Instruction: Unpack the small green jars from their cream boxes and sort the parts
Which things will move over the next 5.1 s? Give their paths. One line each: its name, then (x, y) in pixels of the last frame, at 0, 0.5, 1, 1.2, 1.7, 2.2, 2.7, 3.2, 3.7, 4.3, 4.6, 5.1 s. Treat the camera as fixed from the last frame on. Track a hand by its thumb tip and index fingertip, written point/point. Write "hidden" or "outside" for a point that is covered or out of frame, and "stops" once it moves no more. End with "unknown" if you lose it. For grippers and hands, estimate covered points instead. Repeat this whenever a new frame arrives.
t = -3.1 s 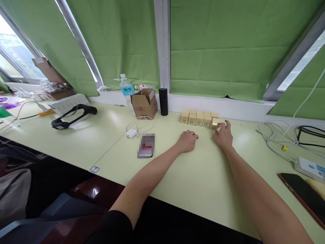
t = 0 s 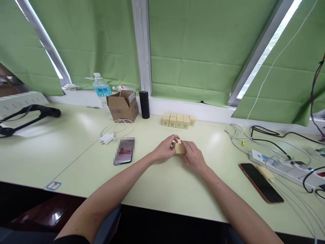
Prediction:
cream box with green label: (180, 148) (184, 144) (185, 144) (185, 144) (180, 147) (192, 140) (194, 137) (190, 136) (188, 137) (189, 141) (189, 141) (191, 139)
small green jar: hidden hidden hidden hidden (172, 146) (170, 136) (183, 155) stops
clear plastic holder: hidden hidden hidden hidden hidden (170, 139) (182, 159) stops
left hand: (174, 150)/(180, 141) (169, 146)/(178, 141) (174, 141)/(175, 146) (175, 143)/(178, 143) (175, 147)/(177, 147) (168, 131)/(165, 135) (183, 151)/(183, 151) (181, 147)/(182, 138) (182, 144)/(180, 134) (183, 149)/(184, 138) (182, 149)/(183, 139) (178, 150)/(182, 137)
right hand: (184, 153)/(179, 140) (185, 149)/(186, 137) (184, 149)/(186, 136) (184, 149)/(186, 137) (183, 152)/(181, 139) (191, 145)/(195, 134) (197, 139)/(197, 138) (194, 141)/(189, 138) (188, 145)/(186, 137) (188, 145)/(187, 140) (187, 146)/(188, 140) (189, 144)/(189, 140)

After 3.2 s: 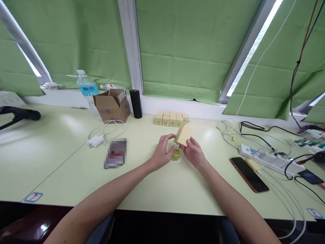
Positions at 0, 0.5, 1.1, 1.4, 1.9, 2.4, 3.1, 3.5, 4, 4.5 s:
left hand: (175, 146)/(175, 137) (175, 143)/(174, 133) (176, 148)/(177, 137) (175, 148)/(176, 138) (172, 149)/(175, 136) (172, 147)/(175, 135) (167, 147)/(180, 144) (172, 145)/(176, 139) (174, 142)/(172, 137) (174, 138)/(170, 143)
right hand: (187, 139)/(182, 137) (181, 144)/(180, 136) (181, 144)/(180, 139) (180, 145)/(182, 139) (182, 142)/(182, 138) (185, 140)/(183, 139) (187, 139)/(186, 139) (186, 139)/(186, 137) (185, 139)/(189, 138) (181, 143)/(185, 137)

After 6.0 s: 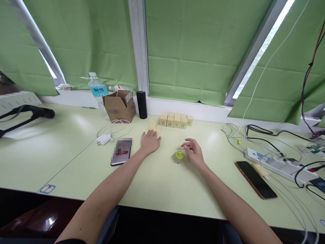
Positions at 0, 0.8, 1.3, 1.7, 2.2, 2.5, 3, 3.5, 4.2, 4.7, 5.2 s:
small green jar: (179, 155) (180, 155) (179, 154) (181, 151) (176, 142) (172, 142) (172, 143) (172, 142) (175, 148) stops
clear plastic holder: (178, 159) (178, 159) (178, 158) (180, 156) (179, 152) (189, 143) (204, 139) stops
left hand: (159, 137)/(156, 133) (162, 141)/(155, 133) (171, 144)/(174, 140) (181, 150)/(179, 151) (174, 138)/(173, 141) (171, 135)/(168, 139) (172, 138)/(168, 141) (169, 138)/(168, 140) (176, 143)/(174, 144) (181, 147)/(183, 144) (177, 147)/(182, 149)
right hand: (185, 145)/(186, 141) (183, 158)/(176, 150) (181, 158)/(178, 149) (177, 158)/(177, 149) (178, 154)/(179, 148) (187, 145)/(189, 138) (204, 141)/(206, 135) (198, 141)/(196, 138) (180, 152)/(176, 146) (180, 150)/(177, 142) (180, 149)/(175, 143)

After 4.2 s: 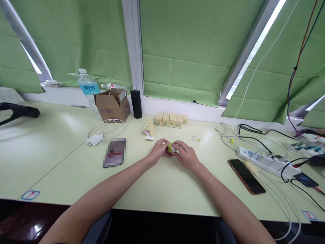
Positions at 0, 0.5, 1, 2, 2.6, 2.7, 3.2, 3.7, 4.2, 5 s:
small green jar: (170, 148) (171, 146) (171, 147) (170, 142) (170, 141) (170, 141) (171, 145) (172, 147) (178, 144) (177, 146)
small white round part: (174, 148) (174, 147) (174, 146) (187, 134) stops
left hand: (171, 143)/(170, 144) (176, 147)/(178, 144) (172, 147)/(177, 149) (174, 144)/(172, 140) (173, 144)/(171, 140) (173, 144)/(171, 139) (175, 152)/(173, 143) (175, 156)/(174, 145) (174, 144)/(172, 142) (171, 145)/(172, 148)
right hand: (175, 151)/(171, 146) (175, 150)/(172, 142) (175, 149)/(170, 142) (188, 135)/(187, 133) (186, 140)/(183, 135) (180, 144)/(178, 141) (175, 149)/(171, 148) (176, 149)/(172, 149) (175, 149)/(176, 141) (174, 151)/(176, 142)

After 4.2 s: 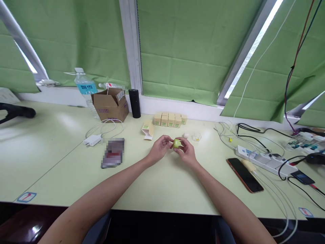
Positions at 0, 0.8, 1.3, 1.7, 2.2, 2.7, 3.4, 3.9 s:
small green jar: (177, 144) (176, 145) (175, 145) (178, 143) (175, 146) (173, 149) (171, 147) (170, 147)
left hand: (173, 144)/(171, 142) (170, 145)/(171, 147) (170, 146)/(172, 149) (173, 147)/(172, 139) (174, 151)/(175, 143) (173, 154)/(176, 147) (169, 152)/(171, 144) (170, 151)/(173, 145)
right hand: (174, 148)/(175, 140) (173, 150)/(175, 142) (173, 151)/(174, 142) (175, 147)/(177, 138) (177, 150)/(174, 144) (177, 149)/(174, 151) (181, 136)/(179, 137) (178, 139)/(176, 138)

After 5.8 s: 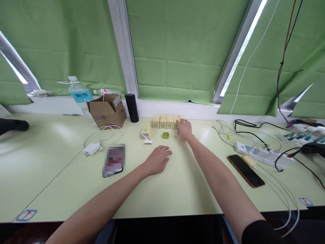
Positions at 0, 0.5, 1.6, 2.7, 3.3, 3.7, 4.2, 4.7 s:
cream box with green label: (176, 123) (176, 122) (175, 151) (186, 146) (180, 147) (175, 148) (174, 153) (174, 155)
left hand: (167, 159)/(172, 155) (167, 159)/(172, 155) (171, 156)/(172, 144) (173, 152)/(173, 145) (174, 155)/(173, 142) (175, 155)/(174, 142) (172, 157)/(174, 146) (167, 159)/(175, 149)
right hand: (179, 129)/(177, 121) (181, 128)/(177, 123) (175, 156)/(177, 146) (191, 140)/(178, 146) (177, 152)/(181, 144) (177, 153)/(175, 144) (178, 153)/(176, 146) (177, 157)/(178, 145)

